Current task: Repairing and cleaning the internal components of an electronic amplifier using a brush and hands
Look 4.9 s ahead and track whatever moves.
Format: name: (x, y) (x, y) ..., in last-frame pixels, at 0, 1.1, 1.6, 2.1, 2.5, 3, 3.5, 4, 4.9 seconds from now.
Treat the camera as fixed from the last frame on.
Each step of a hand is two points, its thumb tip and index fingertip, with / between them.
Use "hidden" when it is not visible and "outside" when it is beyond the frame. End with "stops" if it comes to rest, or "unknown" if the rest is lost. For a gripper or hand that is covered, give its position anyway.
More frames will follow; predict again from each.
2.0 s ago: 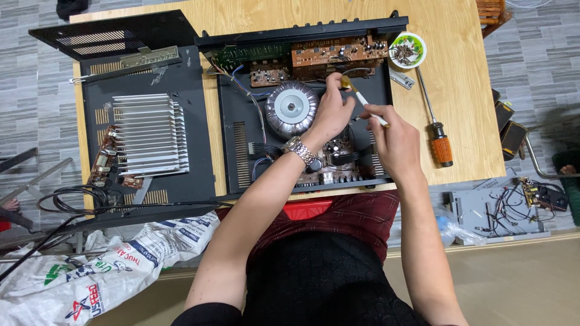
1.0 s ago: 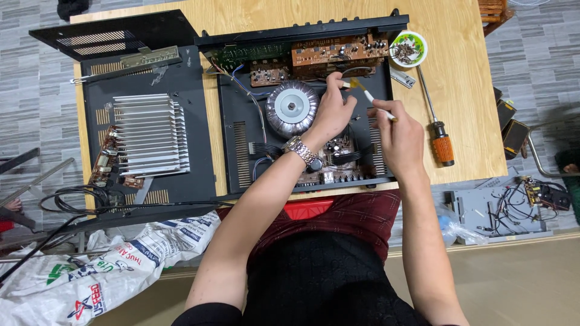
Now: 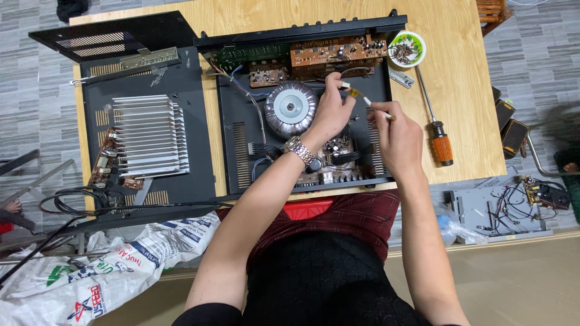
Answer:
white-handled toothbrush: (370, 103) (361, 102) (366, 101) (371, 101) (365, 101) (364, 101) (368, 100) (371, 102) (452, 106)
right hand: (380, 113)/(373, 107) (373, 119)/(365, 111) (379, 115)/(371, 106) (383, 113)/(375, 105) (378, 116)/(369, 107) (378, 115)/(369, 108) (380, 112)/(372, 106) (380, 113)/(373, 107) (468, 126)/(458, 119)

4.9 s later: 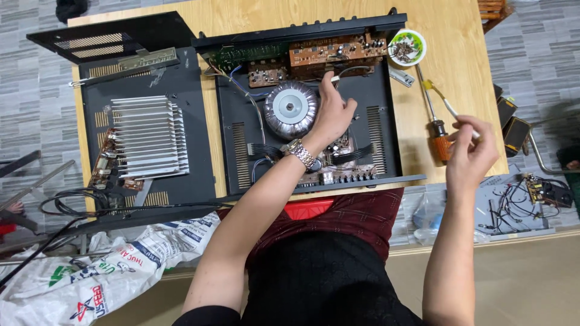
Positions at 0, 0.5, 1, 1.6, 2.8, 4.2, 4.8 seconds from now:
white-handled toothbrush: (450, 109) (410, 117) (392, 119) stops
right hand: (468, 126)/(458, 119) (416, 137)/(418, 129) (393, 93)/(392, 89) (333, 73)/(333, 82) (335, 72)/(336, 83) (334, 73)/(339, 78) (334, 71)/(335, 81)

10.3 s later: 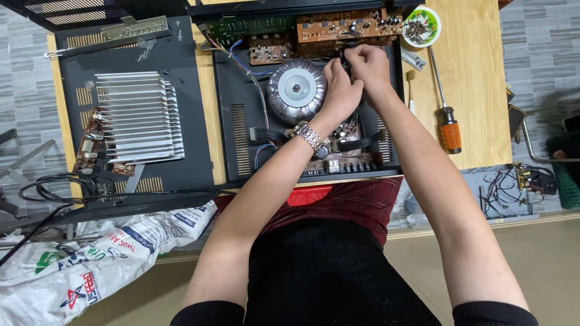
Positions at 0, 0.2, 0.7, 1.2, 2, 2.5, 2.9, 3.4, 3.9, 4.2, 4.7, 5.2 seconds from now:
left hand: (358, 81)/(337, 59) (357, 78)/(333, 57) (355, 78)/(332, 52) (355, 77)/(333, 55) (331, 86)/(333, 61) (332, 82)/(334, 61) (335, 83)/(335, 58) stops

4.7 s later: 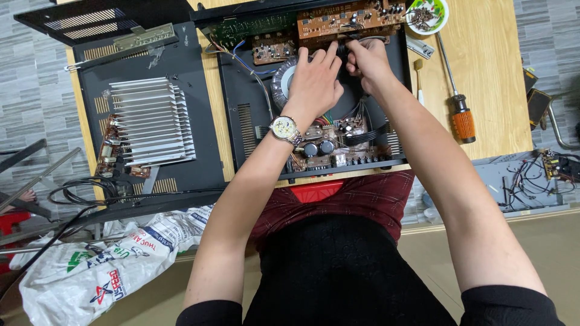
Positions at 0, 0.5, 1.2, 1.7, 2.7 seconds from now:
left hand: (340, 80)/(335, 60) (341, 80)/(336, 54) (341, 83)/(338, 52) (342, 84)/(338, 50) (313, 246)/(307, 257)
right hand: (347, 41)/(357, 52) (346, 43)/(356, 54) (347, 45)/(355, 57) (347, 45)/(355, 58) (437, 81)/(430, 78)

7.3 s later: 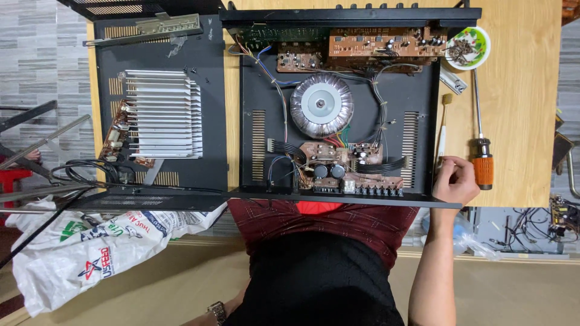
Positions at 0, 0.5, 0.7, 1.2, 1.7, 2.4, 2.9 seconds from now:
right hand: (452, 160)/(446, 159) (448, 163)/(442, 161) (449, 162)/(443, 159) (444, 159)/(443, 158) (441, 159)/(442, 155) (441, 157)/(451, 153) (431, 147)/(440, 142)

